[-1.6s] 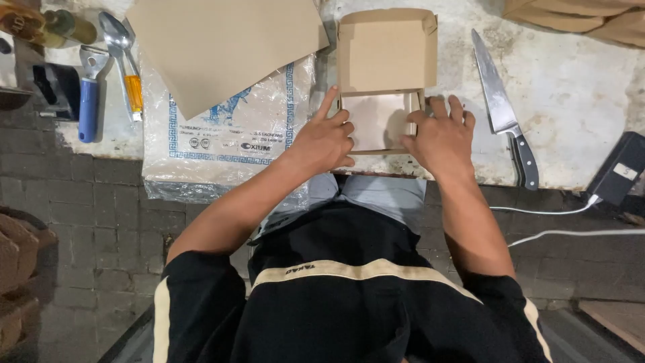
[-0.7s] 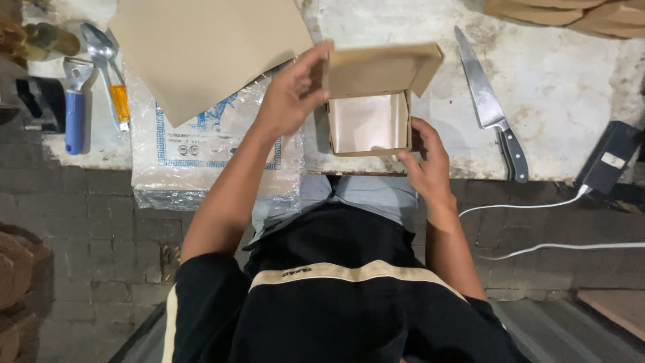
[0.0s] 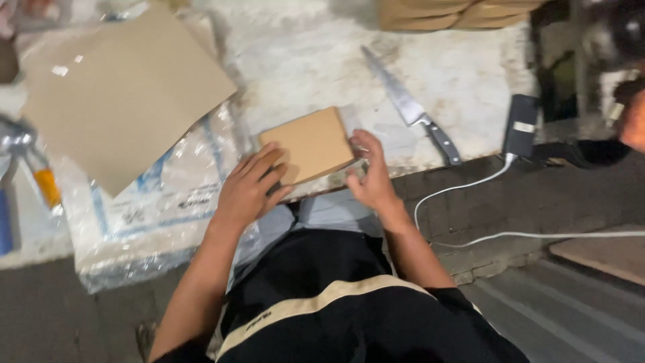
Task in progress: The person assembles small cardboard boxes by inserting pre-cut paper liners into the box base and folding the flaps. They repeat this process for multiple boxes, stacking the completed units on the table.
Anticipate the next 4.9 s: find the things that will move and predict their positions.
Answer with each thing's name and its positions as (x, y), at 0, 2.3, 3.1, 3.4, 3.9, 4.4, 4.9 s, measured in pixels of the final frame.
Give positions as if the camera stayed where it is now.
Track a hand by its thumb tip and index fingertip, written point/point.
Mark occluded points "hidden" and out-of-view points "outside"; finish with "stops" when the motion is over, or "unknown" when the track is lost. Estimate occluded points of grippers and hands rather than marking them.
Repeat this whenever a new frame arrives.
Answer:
brown liner paper: (126, 96) (126, 96) (183, 119) (326, 129) (323, 127) (316, 122) (318, 121)
right hand: (350, 171)/(361, 133) (331, 158)/(330, 157) (355, 151)/(351, 144) (383, 141)/(381, 127) (378, 153)/(382, 128) (369, 140)/(377, 145) (370, 145)/(377, 146)

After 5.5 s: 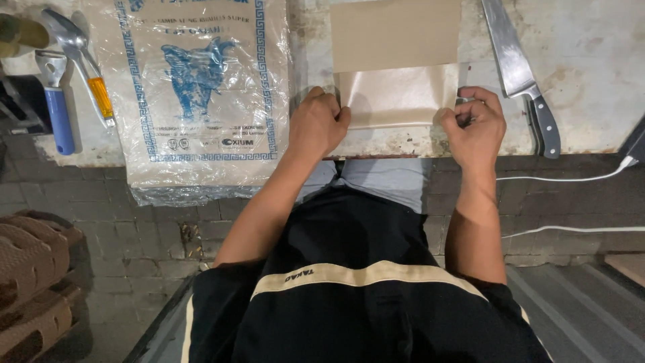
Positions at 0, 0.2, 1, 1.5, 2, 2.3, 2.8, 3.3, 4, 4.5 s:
brown liner paper: (395, 69) (395, 70) (397, 69) (392, 65) (392, 64) (393, 67) (378, 74) (390, 133) (400, 133) (404, 117)
left hand: (343, 109)/(335, 119) (342, 108)/(335, 102) (356, 124)/(353, 87) (355, 127)/(347, 92) (352, 134)/(349, 80) (353, 133)/(350, 81) (362, 168)/(371, 134) (354, 182)/(360, 176) (342, 143)/(355, 143) (348, 136)/(335, 108)
right hand: (449, 109)/(454, 112) (447, 109)/(453, 113) (422, 114)/(439, 82) (361, 121)/(377, 87) (380, 120)/(400, 77) (468, 120)/(494, 91) (402, 166)/(432, 121) (432, 153)/(433, 141) (437, 148)/(443, 143) (443, 141)/(450, 147)

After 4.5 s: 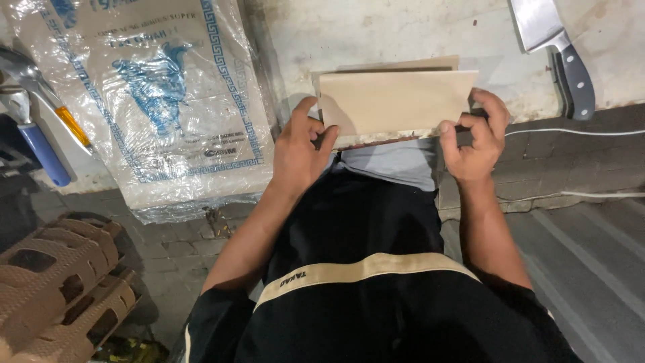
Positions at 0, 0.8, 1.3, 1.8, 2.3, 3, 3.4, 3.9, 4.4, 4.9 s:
brown liner paper: (395, 101) (394, 105) (416, 98) (389, 109) (358, 72) (360, 63) (362, 73) (364, 73) (363, 77) (372, 73)
black-handled kitchen knife: (545, 32) (545, 32) (545, 32) (545, 32) (540, 16) (476, 157) (426, 195) (425, 189) (422, 184) (401, 149)
left hand: (334, 130)/(315, 101) (336, 129)/(356, 93) (347, 144)/(350, 90) (342, 142)/(347, 86) (365, 156)/(353, 104) (368, 129)/(360, 103) (373, 132)/(359, 104) (376, 133)/(363, 114) (376, 143)/(364, 114) (403, 104)/(394, 50)
right hand: (445, 120)/(454, 124) (446, 118)/(457, 123) (353, 134)/(354, 97) (425, 117)/(451, 63) (528, 101)/(598, 71) (454, 214)/(476, 195) (447, 235)/(451, 222) (441, 231)/(445, 220) (435, 225)/(444, 212) (407, 198)/(409, 185)

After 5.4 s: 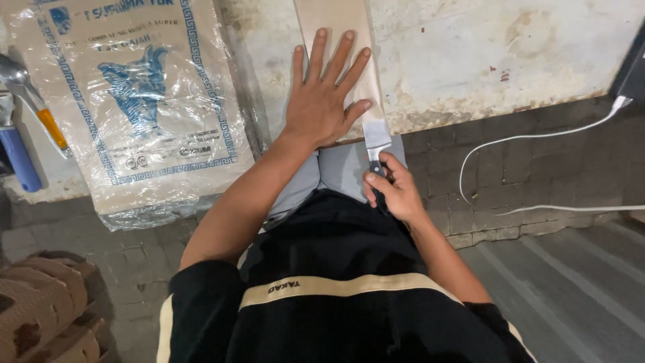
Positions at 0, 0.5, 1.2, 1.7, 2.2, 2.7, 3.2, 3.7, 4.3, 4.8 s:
brown liner paper: (339, 63) (342, 61) (347, 62) (347, 68) (347, 68) (348, 69) (351, 90) (353, 83) (356, 87) (359, 94)
black-handled kitchen knife: (374, 123) (378, 128) (375, 128) (380, 129) (380, 128) (380, 131) (385, 148) (387, 148) (391, 139) (393, 141)
left hand: (375, 102)/(368, 51) (374, 102)/(364, 48) (383, 114)/(387, 60) unknown
right hand: (368, 174)/(365, 165) (371, 184)/(368, 175) (369, 178)/(370, 162) (372, 180)/(370, 161) (374, 182)/(372, 164) (371, 184)/(370, 164) (378, 197)/(382, 191) (377, 188)/(384, 195) (382, 183)/(388, 187) (379, 187)/(376, 187)

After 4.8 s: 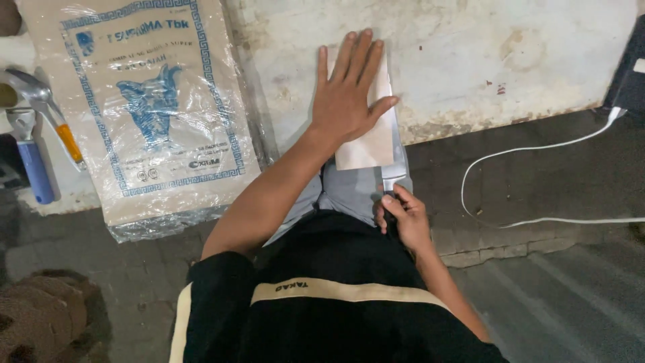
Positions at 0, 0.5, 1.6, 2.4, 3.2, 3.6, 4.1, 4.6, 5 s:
brown liner paper: (361, 109) (363, 106) (324, 117) (351, 108) (348, 105) (345, 103) (348, 103) (358, 108) (361, 110)
black-handled kitchen knife: (395, 153) (392, 133) (442, 85) (391, 189) (381, 154) (380, 153) (384, 147) (388, 164) (386, 150)
left hand: (401, 104)/(383, 47) (399, 102)/(380, 47) (294, 73)/(283, 24) (346, 148)/(358, 158) (392, 126)/(374, 77) (393, 125)/(368, 74) (394, 132)/(371, 77) (400, 137)/(378, 78) (391, 107)/(389, 65)
right hand: (383, 199)/(380, 199) (376, 179)/(380, 188) (452, 125)/(464, 99) (413, 224)/(409, 227) (386, 194)/(384, 187) (383, 189)/(381, 185) (386, 188)/(384, 179) (387, 205)/(382, 204) (376, 191)/(374, 189)

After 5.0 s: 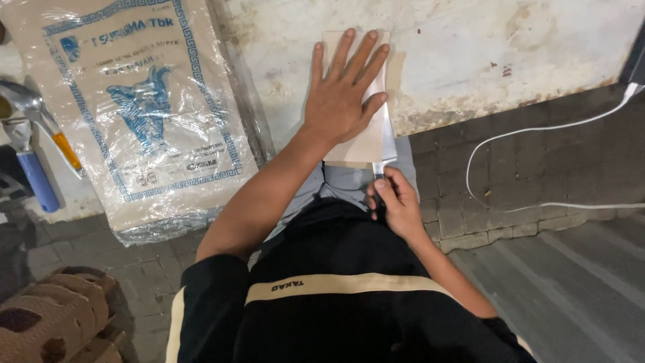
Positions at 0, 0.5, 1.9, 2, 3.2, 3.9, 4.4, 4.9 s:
brown liner paper: (358, 99) (361, 112) (367, 108) (364, 109) (384, 84) (347, 98) (326, 96) (332, 137)
black-handled kitchen knife: (386, 139) (395, 147) (439, 105) (451, 105) (449, 49) stops
brown paper strip: hidden hidden hidden hidden (354, 167) (354, 167) (354, 167) (369, 128)
left hand: (389, 94)/(386, 48) (389, 97)/(382, 51) (384, 98)/(366, 46) (380, 97)/(361, 42) (265, 71)/(272, 74) (285, 81)/(294, 81) (280, 84)/(282, 66) (335, 88)/(348, 88)
right hand: (378, 181)/(376, 179) (391, 182)/(390, 177) (425, 164)/(426, 159) (447, 162)/(453, 143) (427, 104)/(437, 99) (400, 122)/(375, 113) (405, 124)/(420, 97) (388, 142)/(393, 120)

